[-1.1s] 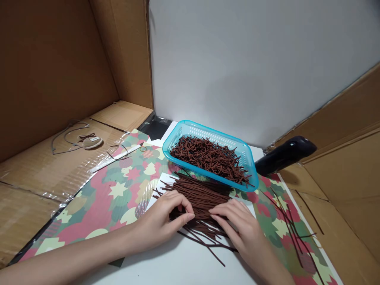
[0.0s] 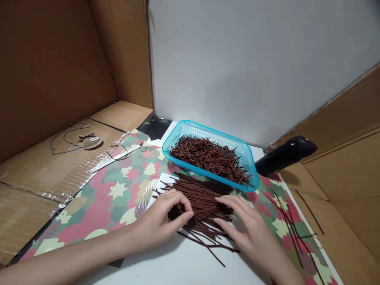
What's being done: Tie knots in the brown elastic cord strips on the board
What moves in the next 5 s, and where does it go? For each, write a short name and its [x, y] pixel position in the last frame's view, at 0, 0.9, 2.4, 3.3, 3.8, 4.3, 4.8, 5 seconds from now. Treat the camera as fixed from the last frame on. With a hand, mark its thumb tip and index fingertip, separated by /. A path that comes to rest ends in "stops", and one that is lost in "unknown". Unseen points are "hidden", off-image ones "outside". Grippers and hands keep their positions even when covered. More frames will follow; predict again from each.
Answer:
brown elastic cord strip: hidden [198, 223] [210, 220] [202, 219] [201, 221] [200, 226] [201, 230] [200, 220]
left hand: [191, 211]/[190, 215] [195, 220]/[193, 224] [195, 220]/[190, 230] [197, 217]/[197, 220] [200, 220]/[199, 220] [201, 227]/[203, 228] [196, 228]/[201, 232] [192, 219]/[200, 223]
right hand: [220, 217]/[216, 204] [206, 228]/[199, 222] [234, 227]/[230, 227] [209, 223]/[207, 225] [200, 230]/[206, 223] [200, 229]/[211, 225] [206, 225]/[206, 219] [211, 220]/[208, 212]

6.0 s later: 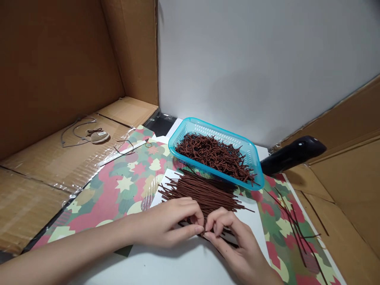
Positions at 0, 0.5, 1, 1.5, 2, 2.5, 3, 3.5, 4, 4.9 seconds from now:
brown elastic cord strip: [204, 230] [203, 242] [207, 230] [202, 238] [205, 225] [203, 231] [202, 232] [201, 232] [203, 242] hidden
left hand: [203, 229]/[204, 233] [186, 246]/[190, 244] [200, 257]/[204, 231] [197, 248]/[199, 240] [206, 226]/[199, 219] [206, 240]/[200, 229] [206, 246]/[200, 231] [203, 243]/[201, 230] [198, 251]/[200, 236] [196, 208]/[193, 212]
right hand: [209, 233]/[216, 238] [212, 248]/[223, 246] [211, 228]/[219, 226] [207, 235]/[216, 235] [213, 218]/[209, 218] [205, 230]/[206, 235] [202, 234]/[205, 237] [206, 236]/[205, 244] [201, 243]/[206, 248] [222, 210]/[217, 210]

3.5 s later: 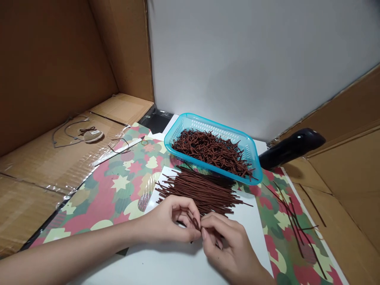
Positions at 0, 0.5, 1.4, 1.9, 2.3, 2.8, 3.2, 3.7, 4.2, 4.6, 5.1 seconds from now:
brown elastic cord strip: [199, 229] [200, 239] hidden hidden hidden hidden hidden hidden hidden hidden hidden
brown elastic cord strip: hidden hidden hidden hidden hidden hidden [191, 204] [231, 210] [226, 190] [226, 187] [236, 194]
left hand: [200, 240]/[198, 227] [195, 248]/[197, 234] [193, 205]/[190, 209] [189, 213]/[191, 211] [190, 206]/[186, 207] unknown
right hand: [204, 233]/[202, 241] [198, 240]/[203, 245] [220, 206]/[215, 207] [207, 211]/[206, 216] [209, 206]/[205, 211] [191, 211]/[192, 210] [200, 219]/[195, 212] [252, 218]/[239, 211] [258, 205]/[246, 201] [254, 200]/[246, 204] [251, 203]/[246, 207]

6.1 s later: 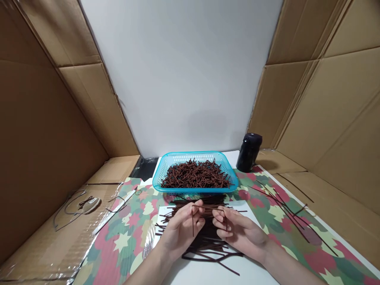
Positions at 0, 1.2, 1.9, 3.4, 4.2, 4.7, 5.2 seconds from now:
brown elastic cord strip: [210, 208] [211, 219] [214, 221] [211, 235] [213, 227] [210, 232] [211, 224]
left hand: [193, 208]/[196, 207] [211, 215]/[209, 211] [214, 219]/[215, 221] [209, 232]/[205, 238] [215, 233]/[212, 224] [214, 237]/[207, 230] [208, 223]/[205, 229]
right hand: [224, 212]/[223, 214] [213, 221]/[216, 220] [214, 220]/[219, 222] [214, 235]/[219, 230] [216, 224]/[225, 222] [216, 229]/[225, 228] [217, 221]/[226, 221]

